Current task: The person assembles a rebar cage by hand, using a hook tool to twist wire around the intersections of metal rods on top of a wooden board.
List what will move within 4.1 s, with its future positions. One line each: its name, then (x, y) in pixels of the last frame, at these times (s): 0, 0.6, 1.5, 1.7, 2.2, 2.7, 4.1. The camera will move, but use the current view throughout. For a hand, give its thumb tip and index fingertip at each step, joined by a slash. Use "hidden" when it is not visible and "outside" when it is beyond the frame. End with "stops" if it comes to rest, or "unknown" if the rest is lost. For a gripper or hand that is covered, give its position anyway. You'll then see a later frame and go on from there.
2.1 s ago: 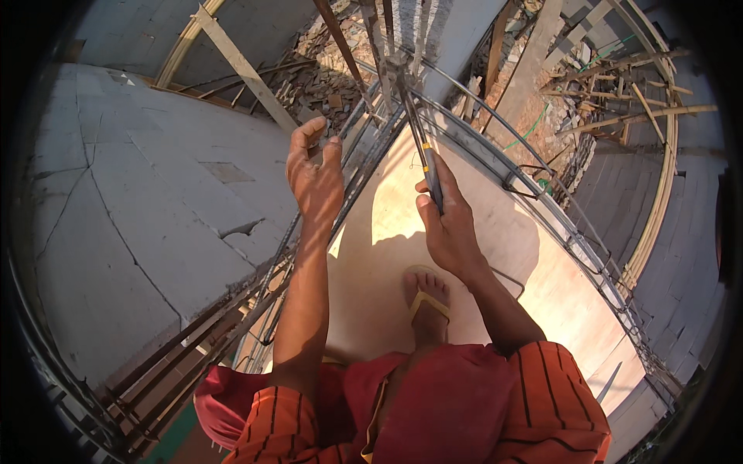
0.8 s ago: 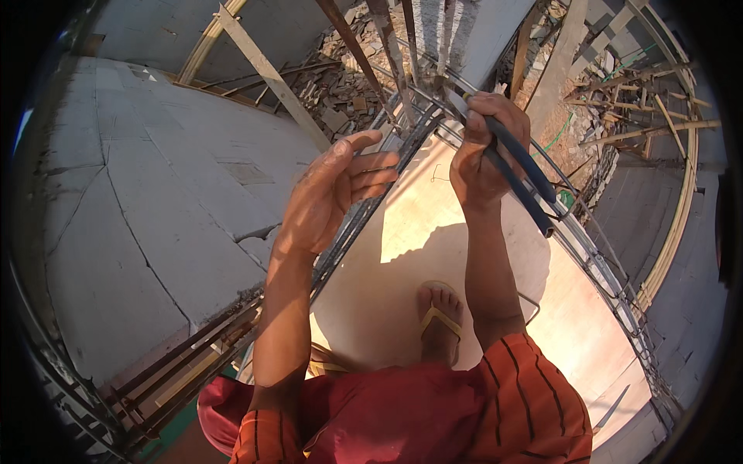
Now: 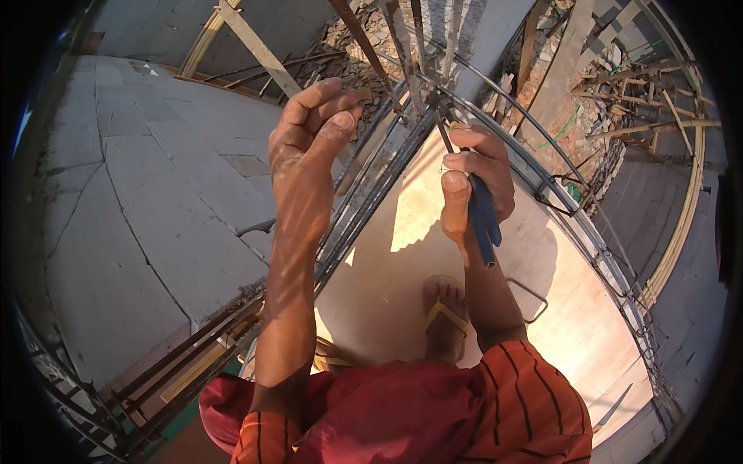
steel pincers with blue handles: (461, 172) (454, 155) (465, 112) (468, 120) (477, 200) (587, 224) (470, 241)
long rebar cage with stirrups: (327, 253) (327, 253) (327, 253) (327, 253) (327, 253) (327, 253) (347, 222)
left hand: (345, 111)/(339, 91) (395, 180)/(357, 131) (390, 171)/(358, 123) (390, 176)/(357, 130) (389, 181)/(356, 131) (386, 182)/(353, 127) (360, 129)/(367, 141)
right hand: (433, 159)/(447, 153) (490, 270)/(455, 181) (466, 233)/(479, 208) (453, 207)/(465, 189) (519, 339)/(510, 287) (630, 194)/(583, 199) (486, 96)/(488, 112)

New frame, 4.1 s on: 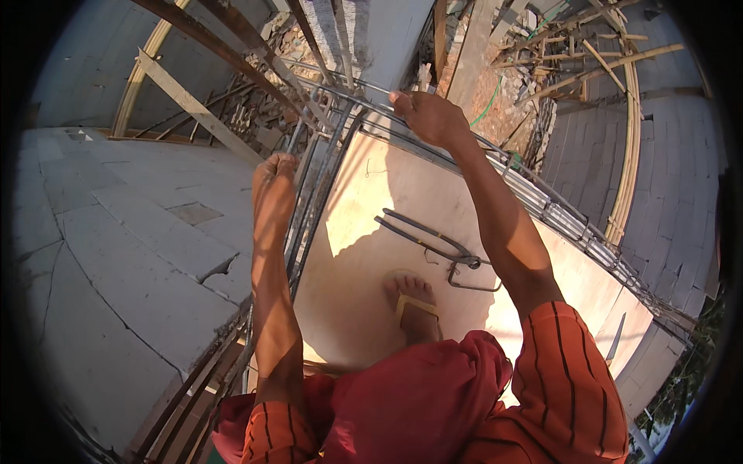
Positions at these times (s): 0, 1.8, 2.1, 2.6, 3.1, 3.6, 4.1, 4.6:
long rebar cage with stirrups: (295, 241) (279, 268) (282, 266) (280, 286) (280, 293) (280, 282) (280, 285) (276, 291)
left hand: (288, 154)/(297, 163) (298, 198)/(295, 197) (299, 193)/(301, 201) (319, 223)/(314, 216) (315, 234)/(310, 249) (320, 214)/(319, 229) (327, 202)/(300, 185) (312, 179)/(304, 172)
right hand: (398, 95)/(405, 109) (373, 114)/(382, 108) (379, 107)/(381, 104) (376, 113)/(378, 105) (383, 113)/(376, 105) (393, 89)/(395, 87) (395, 111)/(404, 94) (388, 90)/(382, 92)

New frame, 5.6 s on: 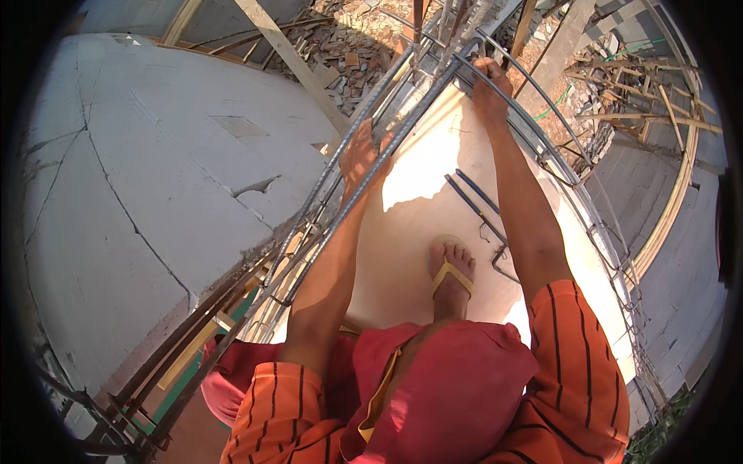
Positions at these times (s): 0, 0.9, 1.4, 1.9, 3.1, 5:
long rebar cage with stirrups: (316, 220) (326, 205) (327, 195) (355, 187) (320, 192) (315, 216)
left hand: (391, 134)/(366, 124) (411, 100)/(390, 68) (401, 102)/(387, 71) (419, 113)/(387, 81) outside/(395, 15) (411, 40)/(416, 40)
right hand: (477, 64)/(474, 68) (471, 61)/(478, 58) (495, 55)/(492, 52) (469, 50)/(471, 59) (502, 31)/(486, 17) (513, 50)/(507, 43)

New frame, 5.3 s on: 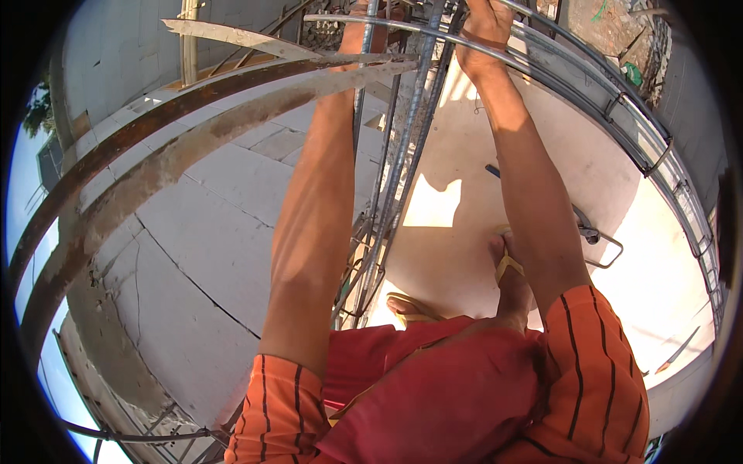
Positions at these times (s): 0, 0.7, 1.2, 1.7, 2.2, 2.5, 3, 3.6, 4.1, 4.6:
steel pincers with blue handles: (497, 173) (497, 173) (497, 173) (497, 173) (497, 173) (507, 184) (454, 229) (445, 273) stops
long rebar cage with stirrups: (378, 215) (367, 227) (381, 201) (381, 220) (381, 220) (381, 220) (381, 220) (381, 220) (381, 220) (376, 246)
left hand: (373, 10)/(385, 2) (375, 4)/outside (378, 6)/(397, 11) (367, 69)/(355, 50) (404, 138)/(358, 101) (413, 131)/(364, 93) (429, 337)/(437, 301) (314, 363)/(306, 353) (344, 354)/(345, 342) (333, 354)/(328, 353)
right hand: (460, 7)/outside outside outside (461, 68)/(462, 43) (545, 198)/(530, 153) (520, 172)/(488, 143) (476, 213)/(446, 208) (394, 329)/(373, 313) (357, 329)/(327, 317) (362, 320)/(340, 301)

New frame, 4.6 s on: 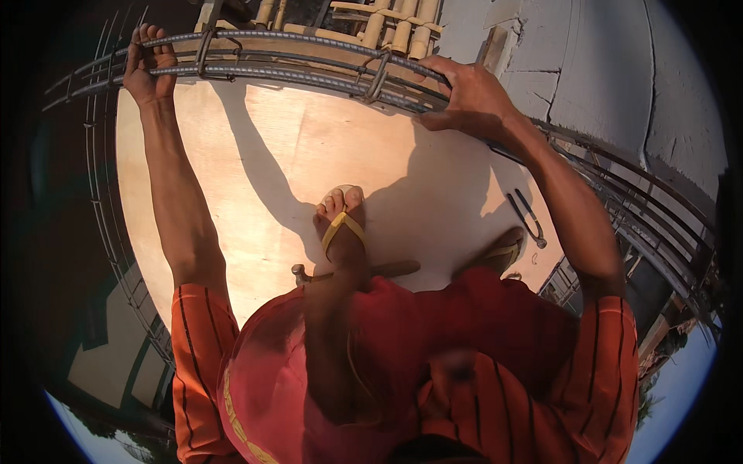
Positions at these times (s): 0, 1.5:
long rebar cage with stirrups: (377, 77) (439, 112)
left hand: (130, 47)/(136, 34) (142, 68)/(172, 40)
right hand: (426, 117)/(425, 65) (505, 132)/(544, 103)

